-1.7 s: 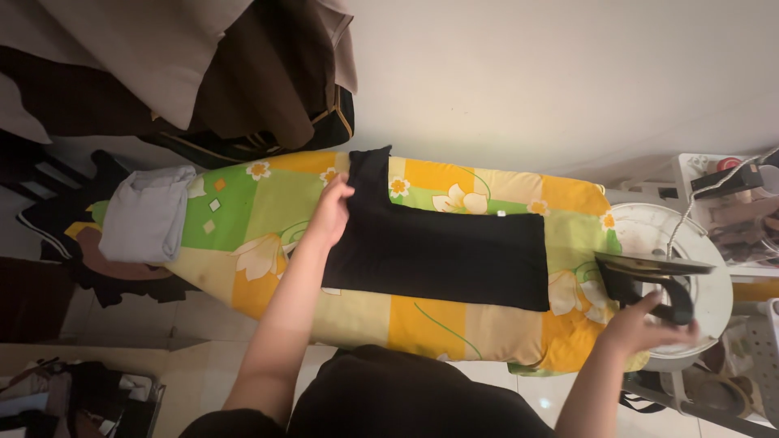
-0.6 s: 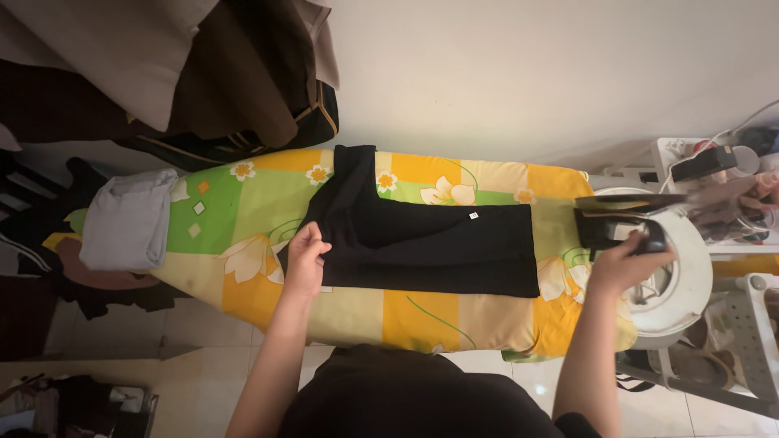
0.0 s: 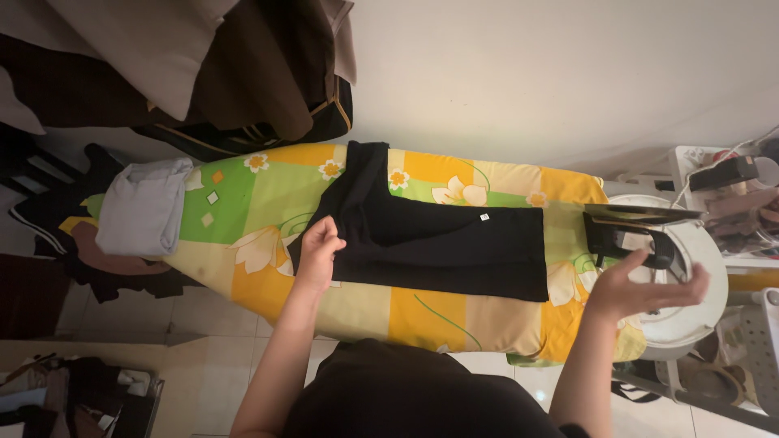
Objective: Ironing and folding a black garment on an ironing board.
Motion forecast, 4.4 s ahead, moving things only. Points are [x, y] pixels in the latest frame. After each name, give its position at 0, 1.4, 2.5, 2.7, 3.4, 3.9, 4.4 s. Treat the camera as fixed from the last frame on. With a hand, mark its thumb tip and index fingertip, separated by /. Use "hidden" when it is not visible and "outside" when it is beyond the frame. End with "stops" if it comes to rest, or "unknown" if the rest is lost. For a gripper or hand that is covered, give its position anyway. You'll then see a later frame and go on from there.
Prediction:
black long-sleeved shirt: [421, 246] [372, 17] [414, 249] [413, 246] [437, 236] [431, 231] [429, 240]
left hand: [342, 242]/[326, 245] outside [318, 305]/[318, 302] [321, 167]/[303, 181] [336, 136]/[319, 138] [318, 232]/[292, 239] [307, 271]/[291, 277]

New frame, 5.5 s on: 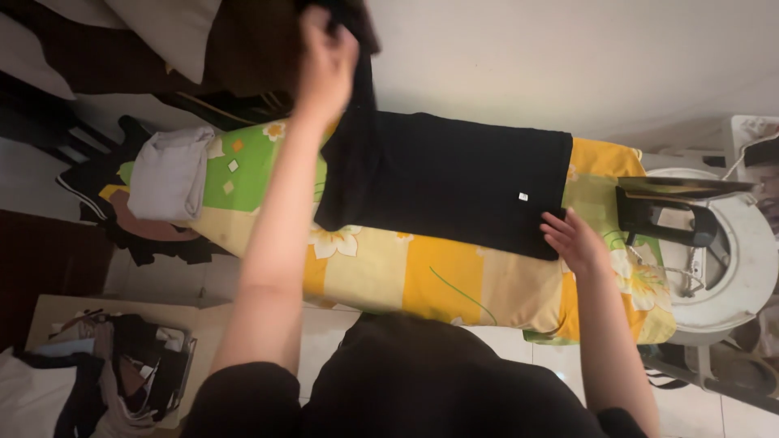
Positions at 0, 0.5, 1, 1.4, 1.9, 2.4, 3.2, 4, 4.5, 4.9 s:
black long-sleeved shirt: [444, 180] [447, 183] [446, 187] [444, 187] [444, 187] [438, 185] [435, 185] [424, 182] [420, 178] [430, 184]
left hand: [339, 38]/[317, 17] [353, 227]/[330, 207] [328, 208]/[323, 208] [321, 221]/[315, 219] [323, 217]/[313, 225] [347, 178]/[330, 171] [380, 155]/[379, 154] [382, 172]/[367, 169] [377, 208]/[370, 191] [355, 212]/[355, 213]
right hand: [572, 214]/[561, 218] [548, 234]/[564, 238] [560, 234]/[569, 238] [565, 234]/[573, 240] [550, 249]/[567, 248] [538, 225]/[563, 214] [395, 140]/[375, 113] [465, 58]/[467, 32] [505, 123]/[506, 100] [569, 194]/[570, 181]

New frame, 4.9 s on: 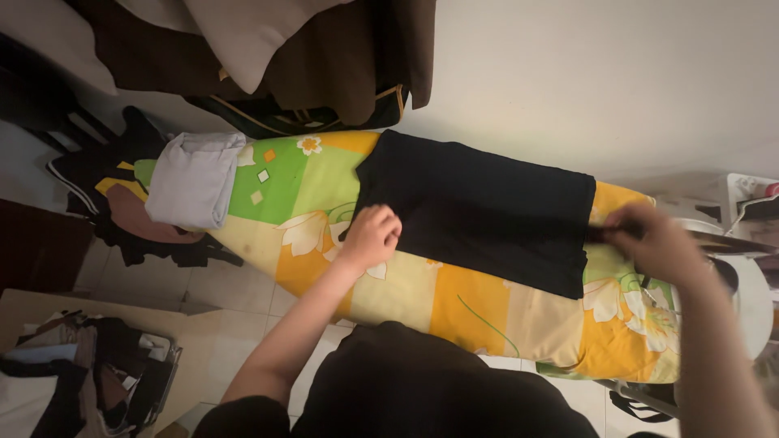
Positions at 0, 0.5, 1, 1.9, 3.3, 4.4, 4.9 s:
black long-sleeved shirt: [472, 212] [475, 216] [474, 214] [476, 213] [474, 265] [460, 281] [456, 281]
left hand: [392, 232]/[392, 233] [400, 244]/[398, 246] [434, 199]/[419, 203] [375, 218]/[350, 217] [401, 152]/[375, 148] [351, 251]/[349, 247] [371, 238]/[357, 231]
right hand: [610, 237]/[611, 224] [600, 260]/[596, 259] [591, 261]/[594, 266] [568, 269]/[573, 275] [568, 228]/[576, 207] [577, 305]/[569, 295] [517, 226]/[515, 221]

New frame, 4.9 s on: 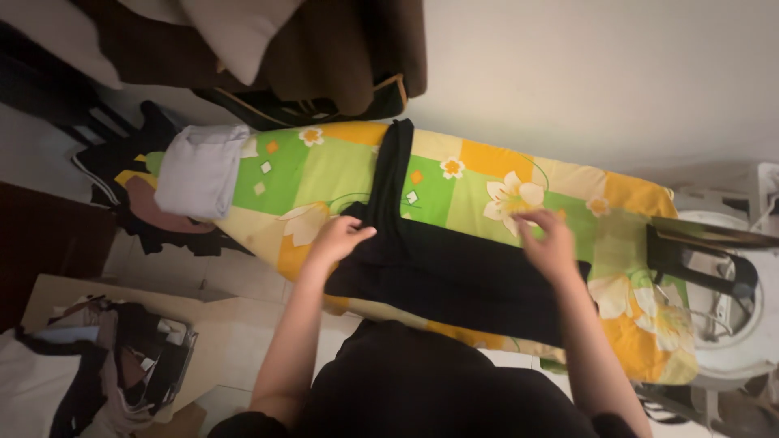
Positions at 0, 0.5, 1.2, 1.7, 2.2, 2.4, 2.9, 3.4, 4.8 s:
left hand: [372, 233]/[359, 226] [371, 252]/[361, 245] [362, 247]/[360, 239] [352, 253]/[359, 254] [396, 229]/[392, 232] [398, 222]/[390, 224] [424, 243]/[422, 230] [430, 283]/[442, 253] [492, 289]/[505, 262]
right hand: [519, 222]/[517, 216] [391, 133]/[416, 132] [482, 216]/[475, 207] [498, 362]/[482, 351] [565, 285]/[570, 284] [576, 279]/[579, 279] [598, 285]/[611, 291] [569, 287]/[588, 292] [574, 274]/[577, 257]

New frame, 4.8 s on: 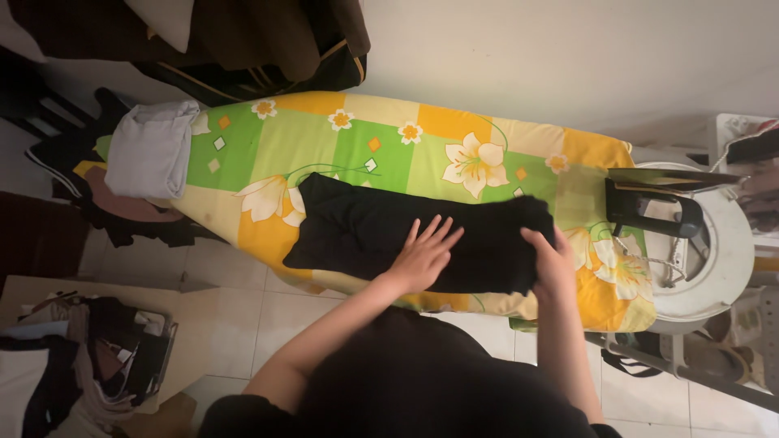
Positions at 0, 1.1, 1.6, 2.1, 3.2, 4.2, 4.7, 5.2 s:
black long-sleeved shirt: [420, 240] [348, 228] [366, 207] [397, 195] [413, 192] [447, 98] [427, 175] [422, 189]
left hand: [448, 254]/[460, 226] [271, 196]/[299, 183] [324, 176]/[375, 178] [342, 187]/[374, 196] [374, 216]/[382, 204] [388, 91]/[395, 93] [381, 196]/[367, 195] [376, 213]/[362, 201]
right hand: [522, 231]/[527, 215] [394, 235]/[413, 226] [353, 218]/[366, 185] [379, 264]/[367, 240] [443, 225]/[437, 225] [495, 98]/[494, 100] [453, 213]/[466, 215] [450, 225]/[474, 211]

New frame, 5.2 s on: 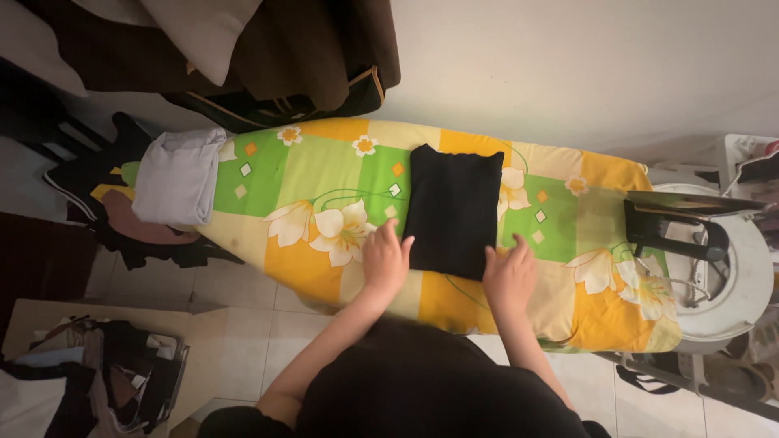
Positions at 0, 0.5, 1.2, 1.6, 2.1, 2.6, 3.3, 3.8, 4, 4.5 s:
black corded clothes iron: [679, 220] [679, 220] [679, 220] [679, 220] [679, 220] [638, 194] [471, 219] [465, 175] [464, 168] [470, 247]
left hand: [413, 237]/[398, 225] [432, 199]/[425, 170] [430, 157]/[416, 155] [439, 232]/[431, 203] [408, 254]/[388, 249] [438, 288]/[435, 271] [443, 303]/[448, 274] [441, 306]/[446, 277] [441, 306]/[446, 275] [428, 304]/[433, 278]
right hand: [488, 249]/[512, 235] [457, 206]/[481, 179] [507, 175]/[522, 176] [454, 243]/[469, 213] [662, 264]/[717, 267] [639, 202]/[655, 195] [433, 219]/[458, 204] [426, 161]/[455, 153] [427, 149]/[456, 142] [438, 249]/[464, 235]

